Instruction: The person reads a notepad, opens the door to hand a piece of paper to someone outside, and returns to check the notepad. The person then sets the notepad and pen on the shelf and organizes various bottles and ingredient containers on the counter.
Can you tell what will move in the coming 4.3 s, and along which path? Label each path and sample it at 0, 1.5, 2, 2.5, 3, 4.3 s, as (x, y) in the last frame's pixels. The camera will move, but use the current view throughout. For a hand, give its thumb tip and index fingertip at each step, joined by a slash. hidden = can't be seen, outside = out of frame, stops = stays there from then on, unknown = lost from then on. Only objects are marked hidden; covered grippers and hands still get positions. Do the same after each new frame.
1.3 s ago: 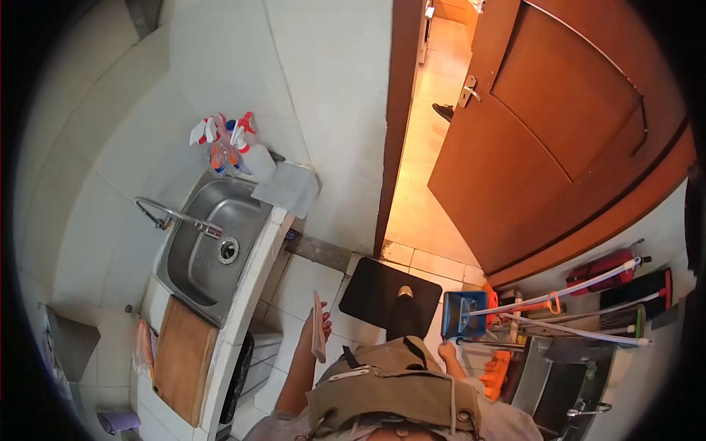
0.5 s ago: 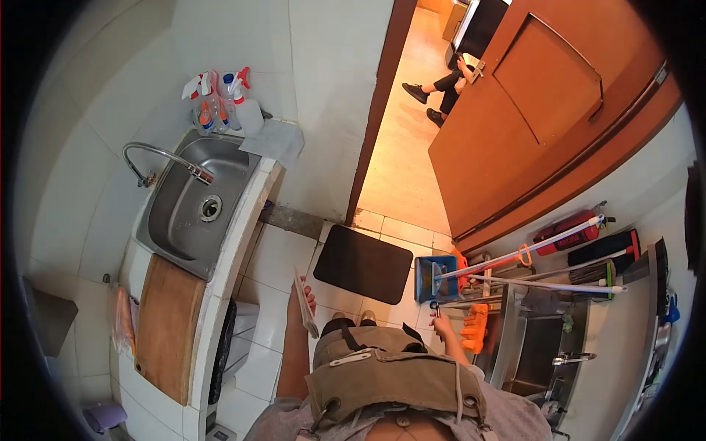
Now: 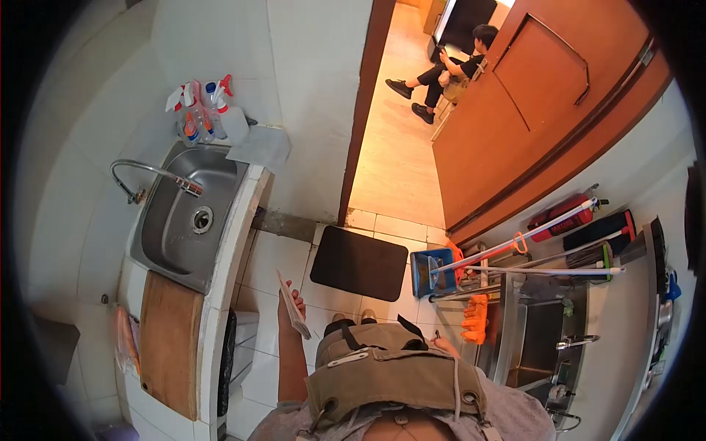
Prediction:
white spiral notepad: (292, 308) (276, 296) (313, 296) (332, 314) (357, 368) (174, 429)
black pen: (437, 335) (417, 336) (382, 289) (370, 301) (393, 353) (176, 417)
left hand: (280, 288)/(288, 282) (266, 278)/(274, 272) (296, 279)/(296, 270) (309, 304)/(325, 280) (339, 368)/(351, 337) (159, 427)/(161, 413)
right hand: (432, 342)/(429, 343) (409, 343)/(407, 343) (373, 295)/(368, 292) (351, 311)/(350, 297) (374, 359)/(383, 355) (178, 424)/(178, 418)

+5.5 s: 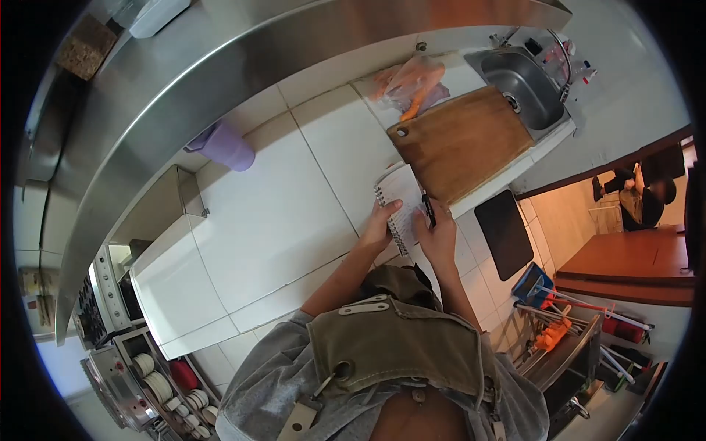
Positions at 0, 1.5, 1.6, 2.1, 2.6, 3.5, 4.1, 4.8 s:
white spiral notepad: (402, 207) (389, 212) (393, 213) (403, 230) (417, 235) (409, 234) (387, 204) (335, 178)
black pen: (428, 209) (424, 252) (410, 259) hidden hidden hidden hidden (533, 180)
handwritten sheet of paper: hidden hidden hidden hidden hidden (405, 246) (421, 245) (505, 164)
left hand: (395, 200)/(402, 182) (360, 196)/(355, 172) (334, 191)/(346, 171) (372, 226)/(387, 207) (387, 225)/(397, 219) (376, 228)/(385, 222) (358, 202)/(371, 195) (299, 175)/(297, 163)
right hand: (419, 213)/(426, 197) (417, 250)/(411, 235) (412, 257)/(401, 242) (415, 261)/(413, 251) (414, 283)/(415, 270) (401, 282)/(405, 277) (438, 268)/(445, 257) (523, 171)/(518, 173)

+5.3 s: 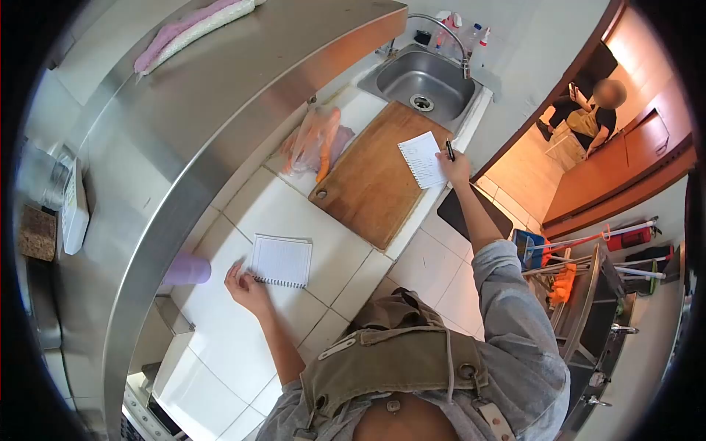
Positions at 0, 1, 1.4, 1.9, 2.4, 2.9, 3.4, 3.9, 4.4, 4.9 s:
black pen: (450, 151) (486, 162) (543, 158) (597, 158) (633, 159) (619, 128) (605, 123) (566, 147) (501, 184) hidden
handwritten sheet of paper: (424, 160) (456, 143) (600, 193) (621, 219) (619, 147) (609, 125) (598, 111) hidden hidden hidden
left hand: (246, 274)/(239, 265) (247, 265)/(237, 259) (240, 264)/(234, 260) (318, 218)/(310, 210) (365, 172)/(356, 167) (440, 88)/(434, 83) (464, 123)/(458, 122) (468, 127)/(462, 125) (540, 214)/(545, 207) (516, 403)/(516, 412)
right hand: (438, 154)/(443, 156) (475, 161)/(476, 168) (600, 207)/(597, 210) (632, 218)/(629, 221) (628, 155)/(628, 157) (615, 122)/(615, 123) (602, 117)/(601, 117) (592, 119)/(590, 120) (506, 188)/(505, 187) (473, 221)/(472, 218)

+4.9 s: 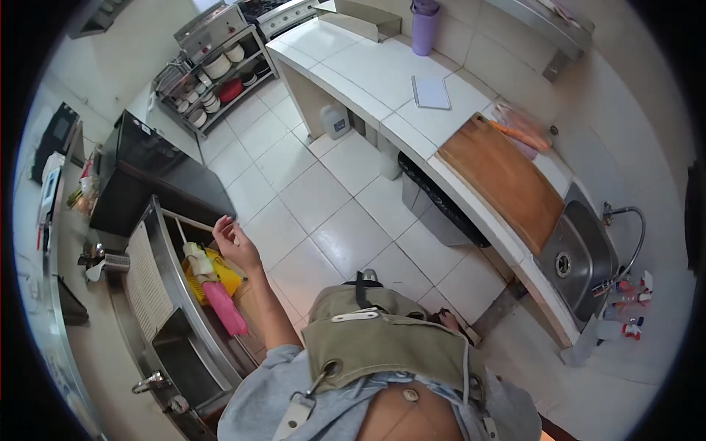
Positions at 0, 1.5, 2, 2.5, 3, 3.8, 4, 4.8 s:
white spiral notepad: (431, 93) (393, 103) (403, 110) (407, 113) (408, 106) stops
black pen: hidden (412, 111) (409, 120) (417, 121) (425, 120) (427, 112) (425, 115) (437, 114)
left hand: (234, 227)/(226, 220) (364, 99)/(386, 76) (376, 103)/(401, 83) (391, 76)/(394, 86) (394, 84)/(396, 84) stops
right hand: (438, 314)/(440, 316) (400, 107)/(405, 111) (400, 110)/(400, 114) (405, 113)/(415, 116) (413, 113)/(421, 117) (410, 108)/(436, 108) (409, 113)/(433, 110) (428, 110)/(441, 111)

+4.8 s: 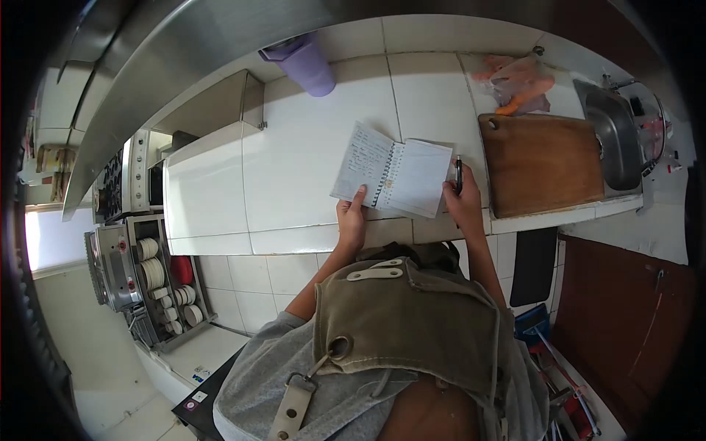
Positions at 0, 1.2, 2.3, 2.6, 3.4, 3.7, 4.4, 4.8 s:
white spiral notepad: (392, 174) (408, 176) (415, 167) (415, 162) (412, 159) (420, 160) (439, 178) (549, 227)
black pen: (458, 176) (440, 179) (452, 169) (454, 169) (458, 168) (457, 171) (468, 191) (519, 144)
left hand: (363, 188)/(363, 180) (383, 191)/(381, 173) (415, 210)/(419, 162) (420, 205)/(424, 155) (399, 194)/(438, 139) (415, 202)/(431, 134) (423, 190)/(430, 172) (497, 241)/(550, 205)
right hand: (444, 182)/(454, 163) (433, 188)/(443, 163) (446, 169)/(446, 161) (446, 172)/(443, 158) (448, 174)/(444, 159) (448, 178)/(445, 163) (449, 190)/(453, 188) (575, 234)/(575, 219)

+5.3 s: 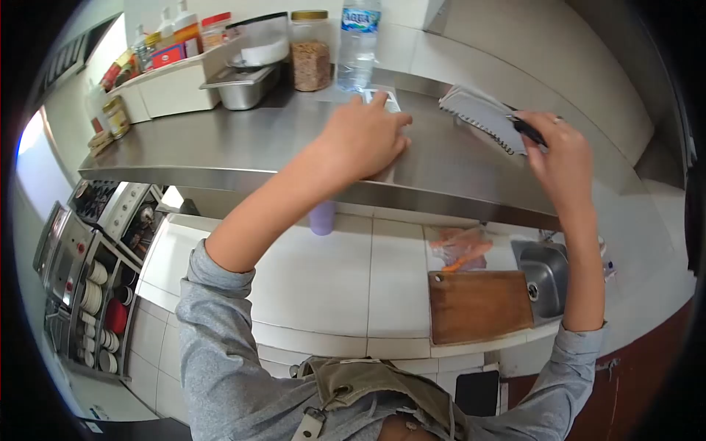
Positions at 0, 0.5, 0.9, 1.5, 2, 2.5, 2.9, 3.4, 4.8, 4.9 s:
white spiral notepad: (483, 118) (407, 95) (404, 98) (400, 95) (389, 94) (358, 93) (363, 96) stops
black pen: (527, 130) (431, 111) (422, 120) (411, 112) (402, 113) (371, 111) (417, 86) (405, 91) (436, 108) (433, 106)
white remote control: (382, 106) (290, 111) (272, 103) (268, 114) stops
Aqua water bottle with blue cap: (359, 40) (359, 40) (359, 40) (358, 37) (356, 4) (357, 26) (365, 35) (365, 36) (342, 28) (342, 28)
left hand: (399, 132)/(410, 114) (287, 142)/(291, 132) (274, 126)/(274, 117) (384, 22)/outside outside outside (384, 13)/outside (392, 20)/outside outside outside
right hand: (529, 134)/(523, 115) (449, 111)/(431, 95) (443, 112)/(426, 104) (428, 118)/(407, 103) (420, 113)/(390, 101) (390, 107)/(359, 99) (415, 96)/(423, 97) (401, 99)/(403, 94) (445, 111)/(444, 99) (440, 111)/(441, 96)

